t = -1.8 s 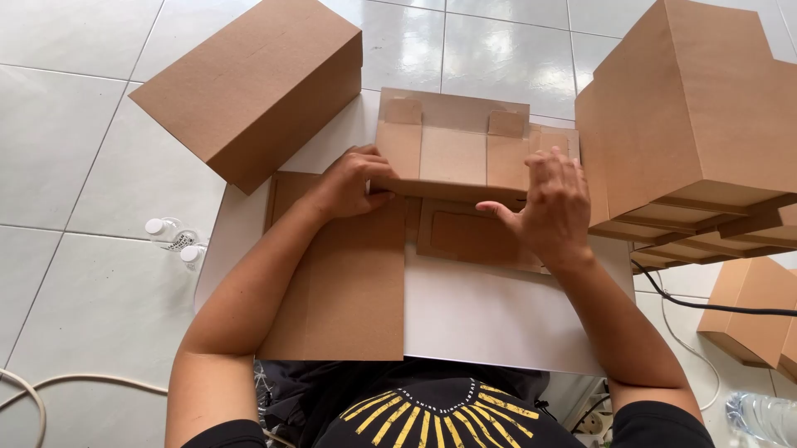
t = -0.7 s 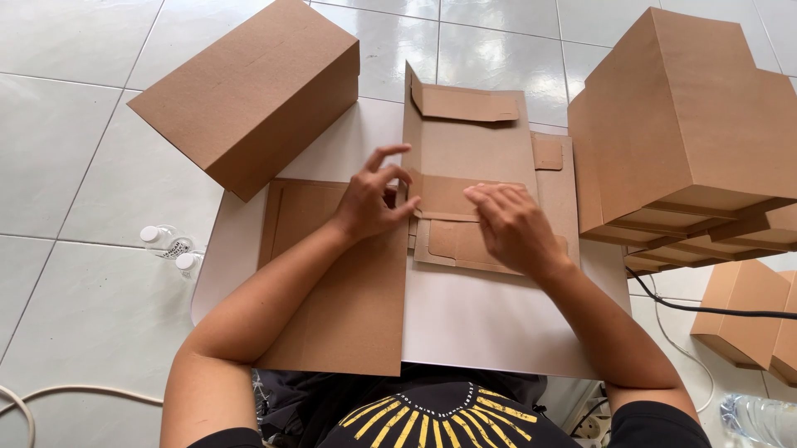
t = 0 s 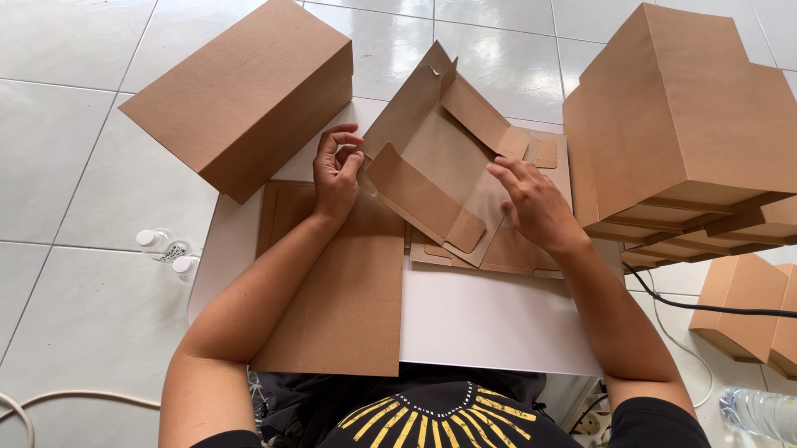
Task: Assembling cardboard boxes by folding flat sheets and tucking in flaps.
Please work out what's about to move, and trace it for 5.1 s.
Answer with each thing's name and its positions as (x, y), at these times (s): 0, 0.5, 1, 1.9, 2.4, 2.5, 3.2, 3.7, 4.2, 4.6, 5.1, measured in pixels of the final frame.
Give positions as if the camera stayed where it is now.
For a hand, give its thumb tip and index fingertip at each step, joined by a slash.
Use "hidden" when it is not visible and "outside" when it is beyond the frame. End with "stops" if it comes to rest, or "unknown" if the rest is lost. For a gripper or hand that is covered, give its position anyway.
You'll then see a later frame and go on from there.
brown cardboard tray box: (456, 168) (445, 161) (433, 150) (442, 144) (443, 145) (444, 145) (443, 144) (438, 145) (442, 145) (443, 146) (456, 143)
left hand: (359, 152)/(359, 145) (433, 269)/(443, 202) (413, 238)/(414, 204) (399, 173)/(380, 137) (398, 178)/(396, 160) (400, 177)/(404, 161) (416, 221)/(436, 189) (419, 225)/(428, 191) (412, 217)/(400, 182) (393, 194)/(388, 138) (393, 182)/(405, 161)
right hand: (514, 202)/(488, 169) (480, 202)/(488, 177) (460, 224)/(464, 187) (492, 183)/(505, 152) (482, 183)/(495, 153) (482, 183)/(495, 153) (440, 230)/(437, 182) (446, 224)/(466, 179) (454, 215)/(498, 182) (467, 206)/(511, 192) (468, 202)/(463, 172)

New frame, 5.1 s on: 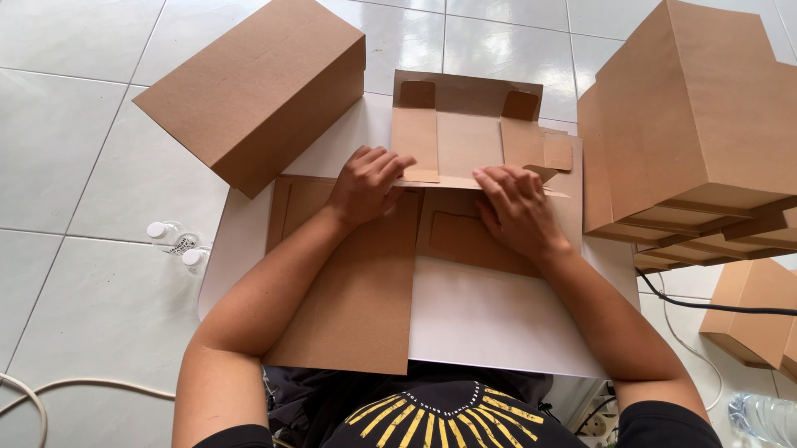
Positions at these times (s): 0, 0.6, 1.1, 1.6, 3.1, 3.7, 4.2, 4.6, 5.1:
brown cardboard tray box: (467, 141) (440, 152) (444, 161) (450, 167) (462, 221) (451, 243) (461, 246) stops
left hand: (403, 180)/(415, 158) (401, 174)/(397, 138) (390, 215)/(405, 176) (388, 206)/(404, 200) (403, 179)/(403, 131) (410, 161)/(391, 175) (422, 200)/(410, 194) (420, 197)/(410, 191) (419, 196)/(409, 154)
right hand: (478, 201)/(474, 171) (491, 191)/(488, 197) (467, 238)/(473, 202) (495, 231)/(476, 212) (500, 172)/(499, 154) (493, 162)/(503, 160) (497, 162)/(515, 149) (511, 167)/(494, 166) (544, 159)/(515, 152)

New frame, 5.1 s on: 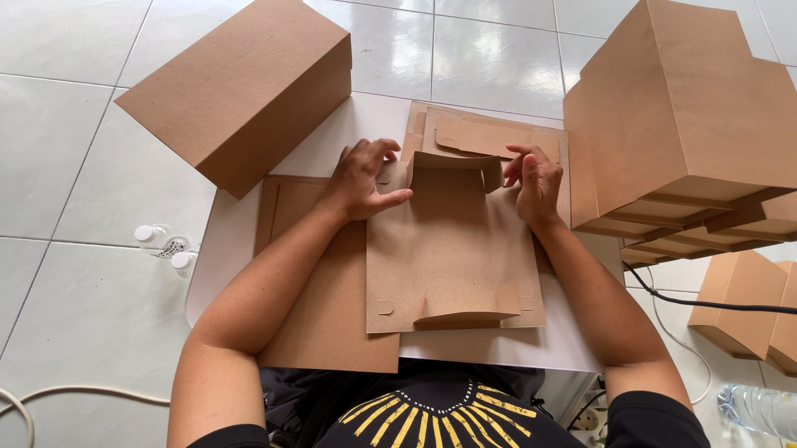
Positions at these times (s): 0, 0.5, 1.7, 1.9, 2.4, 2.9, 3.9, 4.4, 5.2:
brown cardboard tray box: (452, 241) (458, 224) (464, 158) (467, 154) (451, 140) (442, 151) (444, 149) (441, 143) (443, 140)
left hand: (409, 194)/(399, 152) (382, 160)/(384, 149) (381, 161)/(367, 126) (395, 195)/(391, 125) (403, 183)/(395, 175) (425, 225)/(415, 198) (426, 204)/(427, 198) (422, 207)/(432, 191) (430, 208)/(433, 199)
right hand: (533, 155)/(504, 149) (579, 147)/(539, 138) (479, 233)/(465, 216) (485, 228)/(473, 214) (514, 179)/(510, 163) (525, 176)/(516, 169) (439, 229)/(432, 221) (444, 221)/(437, 213) (450, 217)/(440, 208)

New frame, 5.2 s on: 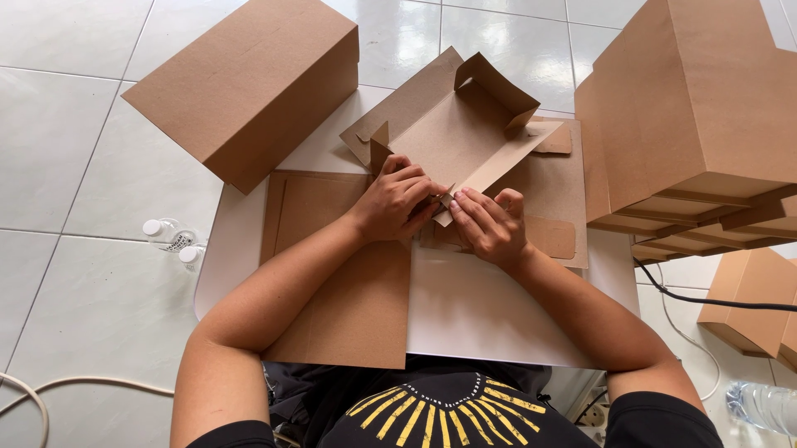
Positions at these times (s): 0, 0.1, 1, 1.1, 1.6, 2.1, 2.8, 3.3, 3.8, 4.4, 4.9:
right hand: (457, 214)/(447, 204) (457, 214)/(446, 204) (452, 208)/(449, 206) (451, 210)/(446, 204) (457, 202)/(447, 197) (458, 210)/(451, 206) (456, 210)/(450, 206) (455, 209)/(448, 205) (460, 204)/(450, 200) (453, 198)/(444, 188) (450, 207)/(457, 174)

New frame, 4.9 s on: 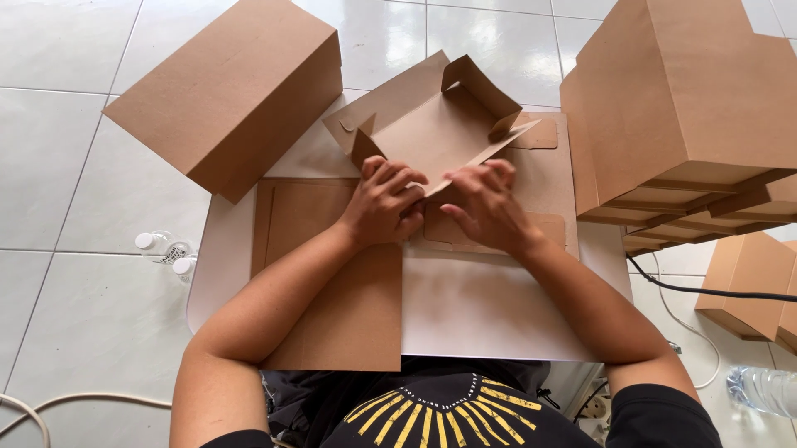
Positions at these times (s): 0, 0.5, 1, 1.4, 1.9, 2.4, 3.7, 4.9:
brown cardboard tray box: (431, 131) (424, 125) (417, 134) (416, 136) (415, 138) (413, 137) (415, 136) (452, 129)
flat cardboard box blank with folded flaps: (521, 187) (521, 187) (521, 187) (521, 187) (521, 187) (521, 187) (521, 187) (503, 220)
left hand: (420, 205)/(419, 200) (419, 196)/(412, 167) (480, 147)/(483, 139) (482, 155)/(484, 148) (481, 155)/(484, 150) (481, 158)/(485, 152) (506, 122)/(503, 160) (493, 187)/(494, 196)
right hand: (441, 207)/(446, 173) (507, 150)/(510, 140) (508, 155)/(501, 156) (503, 158)/(498, 159) (504, 160)/(496, 161) (504, 161)/(497, 161) (507, 152)/(506, 158) (579, 170)/(544, 121)

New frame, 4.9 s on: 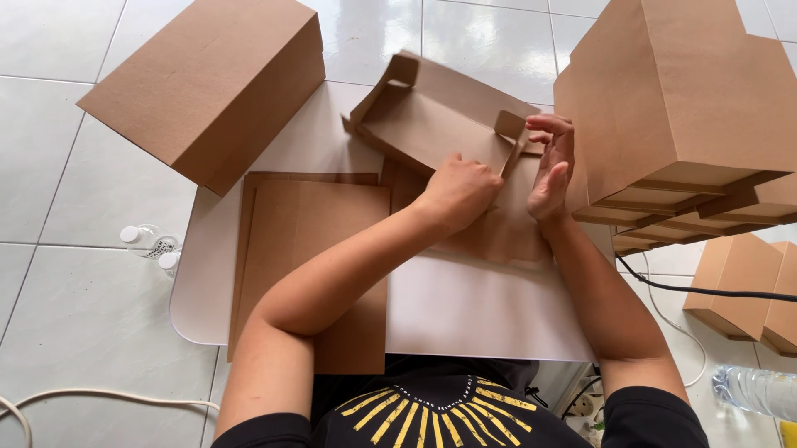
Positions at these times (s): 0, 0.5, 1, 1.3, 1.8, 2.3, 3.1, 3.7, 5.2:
flat cardboard box blank with folded flaps: (492, 218) (448, 239) stops
left hand: (483, 185)/(484, 193) (397, 159)/(415, 160) (464, 175)/(472, 170) (413, 143)/(440, 139) (421, 185)/(411, 175) (419, 201)/(429, 183) (420, 202)/(432, 182) (422, 198)/(422, 191) (428, 200)/(423, 190)
right hand: (568, 168)/(534, 118) (527, 165)/(522, 122) (496, 153)/(518, 126) (479, 210)/(494, 154) (449, 202)/(442, 202) (442, 204)/(437, 202) (441, 201)/(438, 198) (445, 199)/(431, 196) (433, 188)/(428, 177)

